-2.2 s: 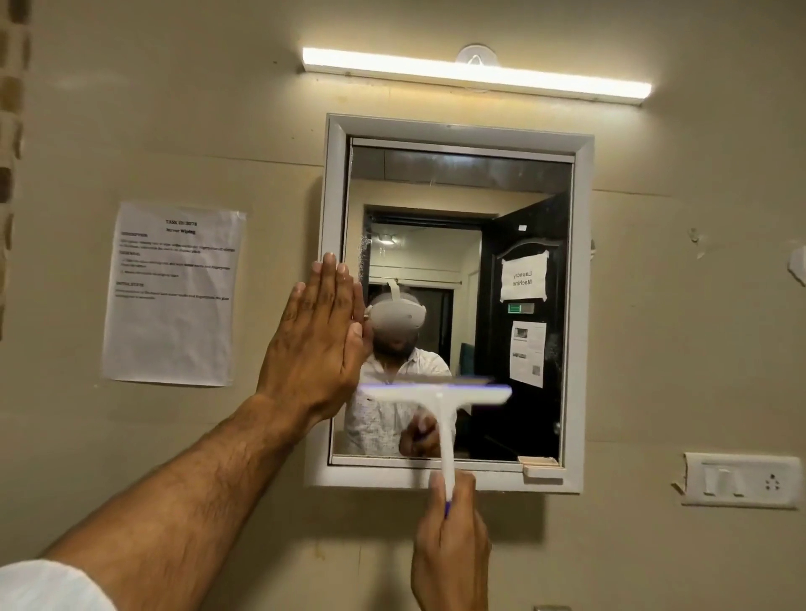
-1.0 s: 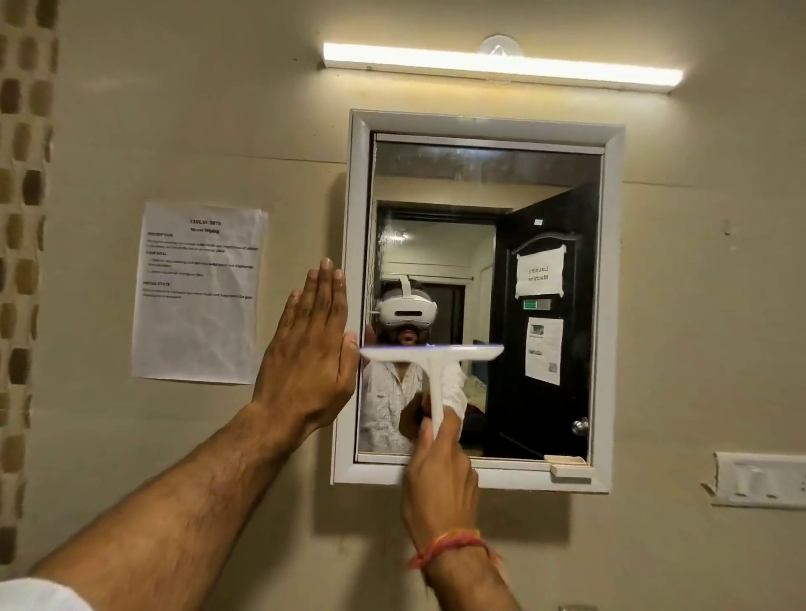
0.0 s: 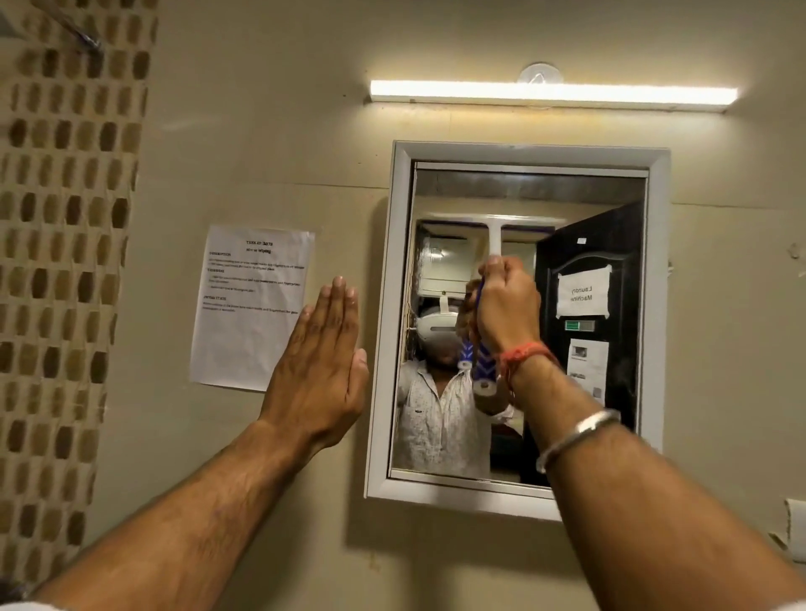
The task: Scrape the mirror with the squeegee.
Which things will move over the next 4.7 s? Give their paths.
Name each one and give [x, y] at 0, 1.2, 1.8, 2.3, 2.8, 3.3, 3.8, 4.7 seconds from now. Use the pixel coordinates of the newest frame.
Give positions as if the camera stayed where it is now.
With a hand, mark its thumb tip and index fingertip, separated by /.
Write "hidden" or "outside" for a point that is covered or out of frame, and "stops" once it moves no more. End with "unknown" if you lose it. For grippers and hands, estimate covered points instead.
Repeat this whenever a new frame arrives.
white and blue squeegee: [495, 243] [473, 471] [496, 363] [436, 285] [435, 278] [463, 285] [442, 280] [642, 271]
left hand: [358, 351]/[346, 288] [366, 371]/[353, 305] [364, 373]/[351, 307] [353, 373]/[343, 315] [352, 373]/[342, 315] [383, 381]/[373, 324] [358, 379]/[348, 321] [412, 369]/[404, 306]
right hand: [494, 252]/[477, 265] [477, 518]/[475, 517] [515, 380]/[528, 379] [448, 287]/[493, 305] [452, 277]/[483, 289] [486, 288]/[522, 301] [461, 281]/[499, 297] [676, 280]/[697, 307]

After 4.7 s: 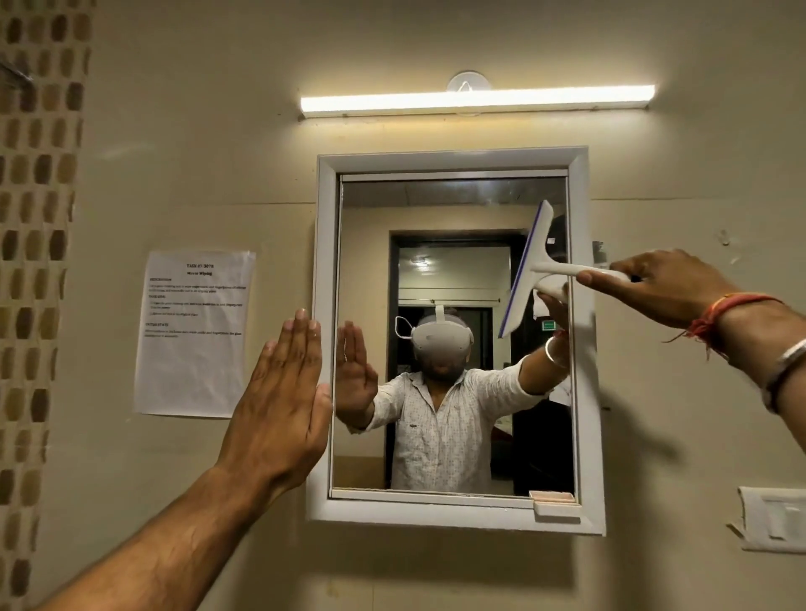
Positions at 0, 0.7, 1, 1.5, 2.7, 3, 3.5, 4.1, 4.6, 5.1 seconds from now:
white and blue squeegee: [557, 268] [388, 239] [425, 236] [562, 235] [502, 197] [506, 223] [507, 382] [456, 266] [442, 379] [522, 408]
left hand: [325, 385]/[313, 320] [309, 386]/[298, 325] [291, 394]/[282, 336] [319, 403]/[311, 341] [319, 418]/[311, 357] [309, 419]/[300, 360] [332, 412]/[327, 350] [326, 427]/[320, 366] [307, 426]/[301, 361] [377, 424]/[367, 355]
right hand: [584, 275]/[614, 300] [387, 237]/[437, 251] [441, 232]/[485, 246] [585, 232]/[613, 270] [502, 198]/[502, 211] [503, 233]/[497, 252] [507, 419]/[496, 438] [456, 295]/[454, 309] [454, 412]/[455, 388] [530, 452]/[519, 441]

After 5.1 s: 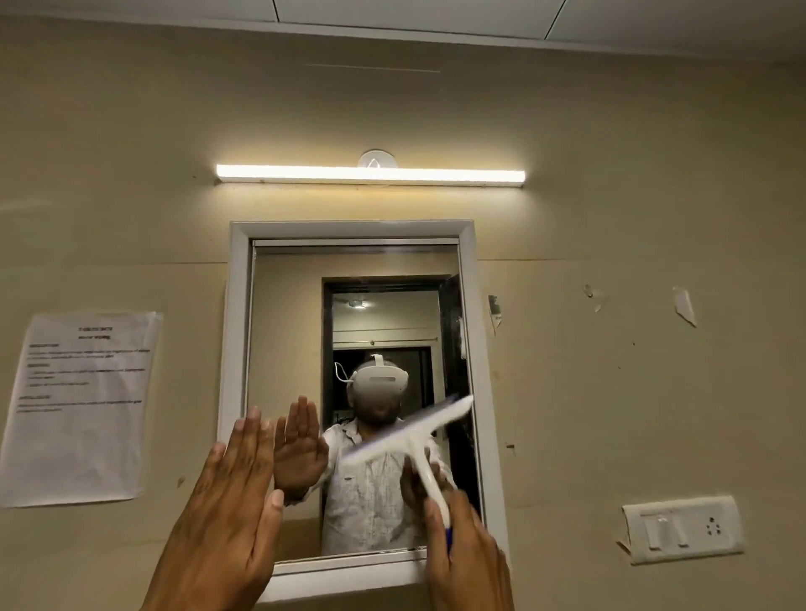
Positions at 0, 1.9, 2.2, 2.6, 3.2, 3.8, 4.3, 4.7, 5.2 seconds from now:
white and blue squeegee: [421, 459] hidden hidden [396, 323] [414, 356] [417, 493] [380, 533] [340, 302] [363, 485]

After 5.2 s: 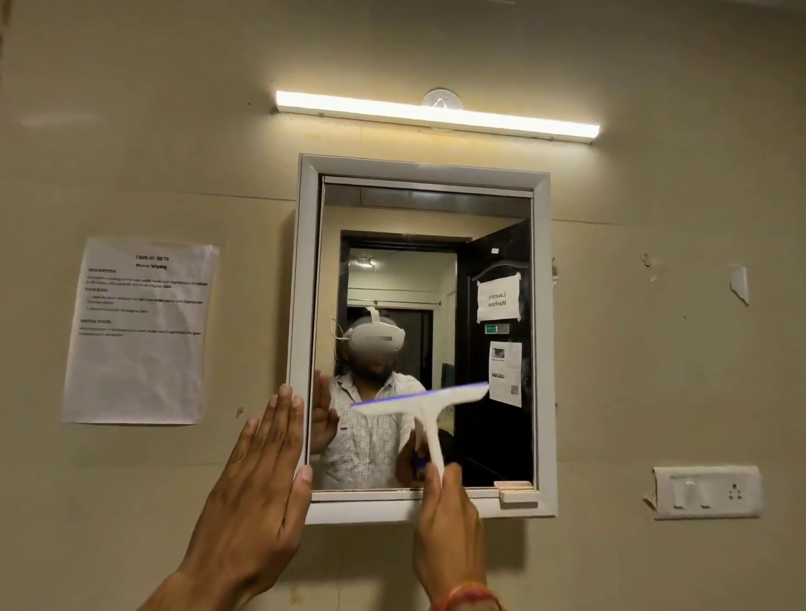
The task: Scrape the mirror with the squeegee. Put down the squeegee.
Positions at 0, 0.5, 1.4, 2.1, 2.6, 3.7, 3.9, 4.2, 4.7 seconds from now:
white and blue squeegee: [431, 427] [427, 492] [442, 270] [499, 425] hidden [114, 593] outside outside outside
left hand: [305, 467]/[299, 399] [309, 479]/[303, 405] [288, 483]/[274, 420] [310, 484]/[303, 415] unknown
right hand: [431, 467]/[438, 461] [433, 532]/[425, 561] [463, 270]/[488, 283] [503, 463]/[497, 477] unknown

